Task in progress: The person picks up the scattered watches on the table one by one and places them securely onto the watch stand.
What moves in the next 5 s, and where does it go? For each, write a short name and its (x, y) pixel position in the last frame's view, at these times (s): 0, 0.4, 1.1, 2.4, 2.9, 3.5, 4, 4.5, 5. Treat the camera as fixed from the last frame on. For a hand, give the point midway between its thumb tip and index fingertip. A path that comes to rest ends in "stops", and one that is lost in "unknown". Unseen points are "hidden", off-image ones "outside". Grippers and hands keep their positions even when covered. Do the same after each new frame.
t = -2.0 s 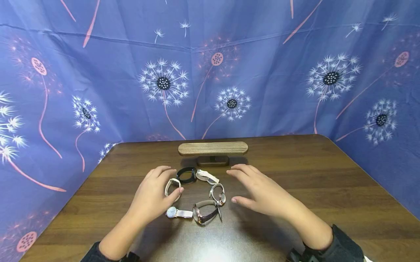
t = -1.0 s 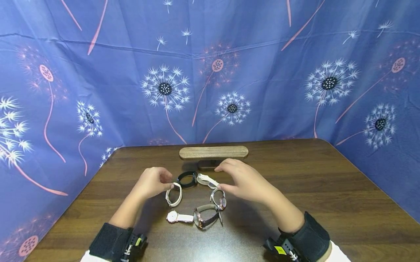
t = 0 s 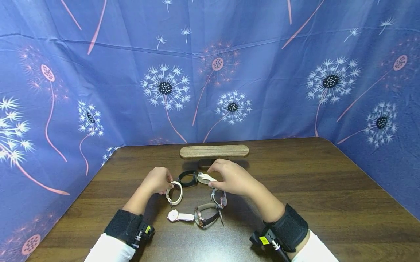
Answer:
cream-white watch with large dial: (175, 194) (175, 191) (203, 169) (212, 151) (211, 152) (184, 147) (170, 148) (174, 151) (180, 153)
left hand: (175, 187) (174, 183) (200, 159) (217, 152) (216, 153) (187, 148) (172, 149) (177, 151) (183, 153)
right hand: (212, 180) (213, 180) (215, 167) (222, 160) (222, 161) (241, 144) (248, 148) stops

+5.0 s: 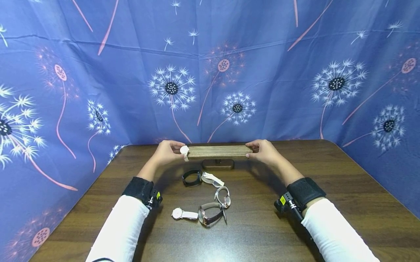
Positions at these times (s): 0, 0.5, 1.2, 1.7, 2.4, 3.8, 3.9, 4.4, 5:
cream-white watch with large dial: (184, 152) (187, 152) (188, 153) (189, 152) (191, 153) (197, 152) (197, 152) (199, 153) (201, 153)
left hand: (188, 152) (190, 153) (192, 153) (193, 153) (195, 153) (202, 152) (202, 152) (204, 152) (207, 152)

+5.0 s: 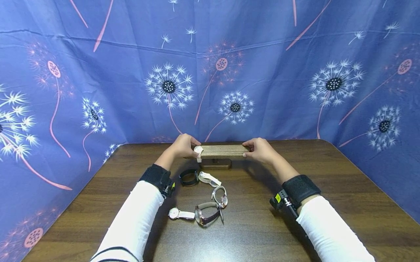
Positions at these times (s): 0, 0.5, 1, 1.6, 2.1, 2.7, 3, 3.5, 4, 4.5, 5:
cream-white watch with large dial: (198, 152) (200, 153) (202, 153) (205, 153) (207, 152) stops
left hand: (204, 152) (206, 152) (208, 152) (211, 152) (213, 152) (215, 152) (215, 152) (211, 150) (200, 168) stops
right hand: (247, 150) (247, 150) (248, 150) (248, 150) (247, 150) (248, 150) (248, 150) (249, 149) (236, 184) (226, 201) (228, 198)

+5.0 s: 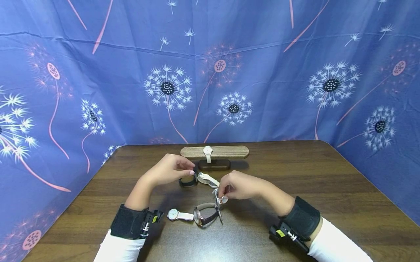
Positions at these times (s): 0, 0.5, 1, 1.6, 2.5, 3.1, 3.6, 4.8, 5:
small rose-gold watch with thin white strap: (221, 196) (220, 160) (221, 160) (217, 159) (241, 150) (253, 147) (248, 149) (243, 151) (242, 151)
left hand: (198, 171) (216, 163) (226, 164) (222, 162) (203, 152) (183, 148) (186, 152) stops
right hand: (227, 198) (227, 161) (229, 158) (225, 161) (245, 151) (257, 147) (251, 149) (246, 151) (246, 151)

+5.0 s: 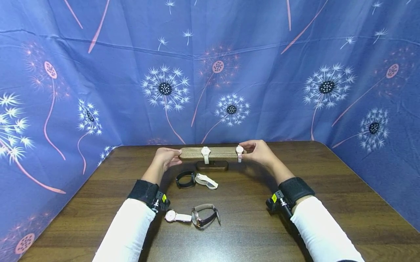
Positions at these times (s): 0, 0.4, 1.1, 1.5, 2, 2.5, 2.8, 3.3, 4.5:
small rose-gold watch with thin white strap: (240, 152) (236, 151) (232, 152) (229, 152) (224, 152) (219, 152) (218, 152) stops
right hand: (244, 151) (241, 151) (236, 152) (233, 153) (228, 153) (223, 153) (222, 154) (219, 154) (218, 154)

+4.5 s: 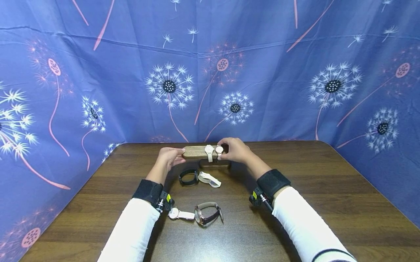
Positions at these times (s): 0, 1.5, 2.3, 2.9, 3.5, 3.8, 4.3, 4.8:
black watch: (189, 178) (190, 176) (190, 175) (192, 168) (201, 160) (205, 158) (210, 154) (211, 154)
left hand: (187, 152) (193, 177) (191, 179) (192, 173) (199, 166) (205, 162) (208, 157) (211, 157)
right hand: (222, 152) (227, 165) (226, 170) (224, 170) (219, 167) (216, 162) (214, 156) (217, 156)

